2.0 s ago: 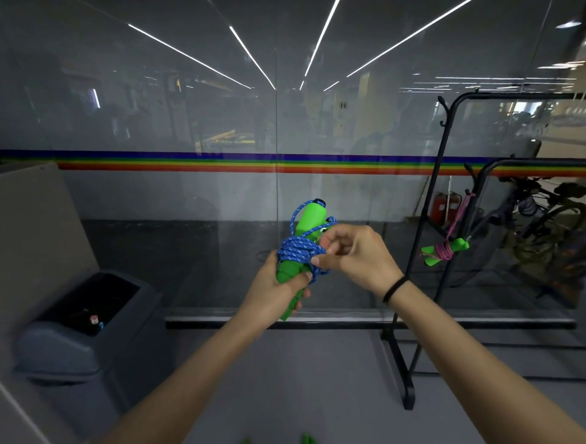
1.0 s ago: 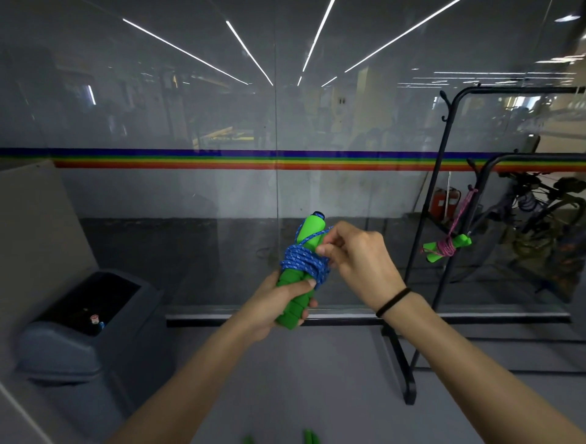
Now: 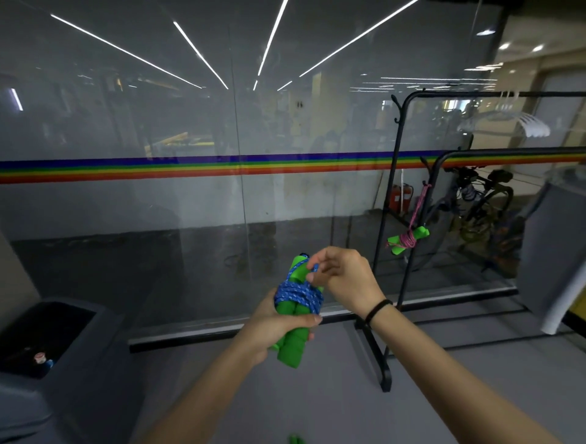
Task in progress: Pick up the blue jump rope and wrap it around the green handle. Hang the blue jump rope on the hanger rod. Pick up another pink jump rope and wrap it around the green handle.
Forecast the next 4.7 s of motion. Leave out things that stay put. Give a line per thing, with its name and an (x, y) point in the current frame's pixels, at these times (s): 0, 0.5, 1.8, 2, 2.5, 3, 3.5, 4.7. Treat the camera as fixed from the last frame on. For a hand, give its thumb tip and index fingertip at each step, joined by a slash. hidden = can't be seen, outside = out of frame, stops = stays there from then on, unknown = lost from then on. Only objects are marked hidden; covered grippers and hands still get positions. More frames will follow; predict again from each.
blue jump rope with green handles: (299, 299) (346, 316) (412, 184) (413, 169) (418, 182) stops
pink jump rope with green handles: (296, 440) (296, 440) (296, 440) (296, 440) (296, 440) (296, 440) (296, 440) outside
left hand: (321, 321)/(306, 294) (349, 300)/(319, 283) (413, 170)/(416, 167) (412, 157)/(416, 154) (421, 169)/(423, 167) (398, 192)/(403, 189) (329, 244)/(331, 240) outside
right hand: (306, 278)/(308, 271) (347, 283)/(346, 272) (425, 168)/(425, 164) (425, 155)/(425, 152) (435, 175)/(434, 174) (429, 194)/(427, 192) (361, 236)/(362, 235) outside

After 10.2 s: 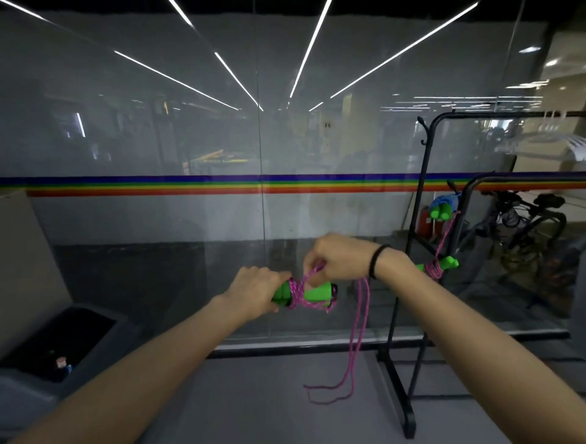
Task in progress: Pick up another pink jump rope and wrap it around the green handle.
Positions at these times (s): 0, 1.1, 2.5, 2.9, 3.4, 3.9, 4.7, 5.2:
pink jump rope with green handles: (298, 293) (310, 323) (314, 285) (278, 259) (312, 340) (302, 266) (302, 268) (299, 275)
left hand: (281, 304)/(289, 275) (297, 343)/(293, 315) (314, 316)/(321, 278) (289, 281)/(276, 278) (297, 354)/(304, 328) (316, 294)/(310, 286) (327, 291)/(310, 292) (319, 299)/(303, 299)
right hand: (301, 287)/(305, 282) (305, 306)/(312, 295) (320, 285)/(312, 275) (310, 296)/(317, 312) (310, 289)/(314, 290) (323, 281)/(318, 294) (317, 274)/(316, 269) (309, 283)/(308, 279)

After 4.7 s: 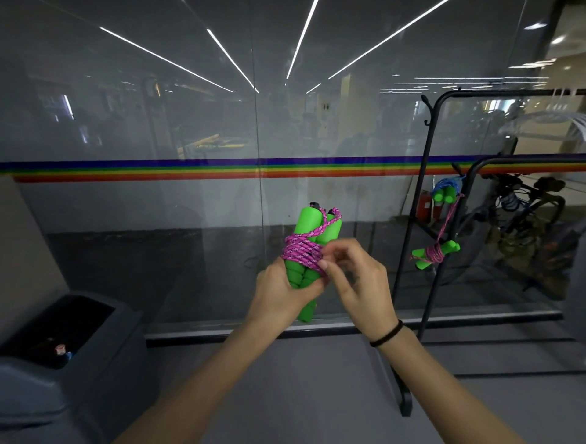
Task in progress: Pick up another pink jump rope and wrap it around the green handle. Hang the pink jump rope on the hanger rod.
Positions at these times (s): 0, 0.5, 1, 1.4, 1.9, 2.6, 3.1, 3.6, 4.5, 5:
pink jump rope with green handles: (305, 253) (300, 259) (297, 257) (293, 268) (292, 284) (285, 304) (293, 317) (275, 312) (335, 344) (393, 247)
left hand: (331, 277)/(313, 277) (322, 285)/(306, 284) (314, 280)/(291, 267) (312, 293)/(292, 278) (314, 310)/(298, 310) (307, 327)/(302, 330) (296, 349)/(278, 318) (281, 324)/(278, 293) (347, 332)/(346, 322) (387, 239)/(393, 234)
right hand: (321, 258)/(320, 253) (312, 268)/(311, 264) (306, 269)/(315, 262) (302, 278)/(307, 269) (314, 277)/(313, 271) (308, 309)/(302, 293) (315, 313)/(313, 312) (303, 338)/(310, 338) (349, 306)/(349, 307) (386, 228)/(392, 229)

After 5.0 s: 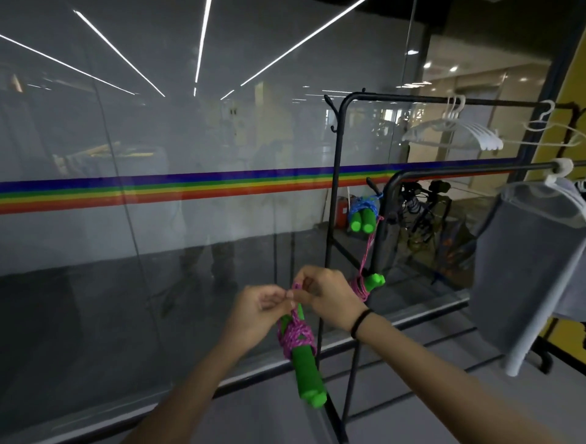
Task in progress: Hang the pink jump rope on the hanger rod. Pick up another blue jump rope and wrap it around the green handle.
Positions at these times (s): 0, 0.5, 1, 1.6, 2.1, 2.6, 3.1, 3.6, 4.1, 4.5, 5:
pink jump rope with green handles: (297, 337) (298, 214) (306, 150) (322, 159) stops
left hand: (291, 309)/(296, 307) (297, 192)/(301, 191) (315, 129)/(318, 129) (329, 140)/(331, 141) (289, 177)/(293, 175) (176, 283)/(187, 279) outside outside outside outside outside
right hand: (287, 294)/(296, 293) (309, 189)/(309, 190) (322, 127)/(323, 129) (333, 139)/(335, 137) (304, 177)/(303, 173) (218, 254)/(210, 254) outside outside outside outside outside

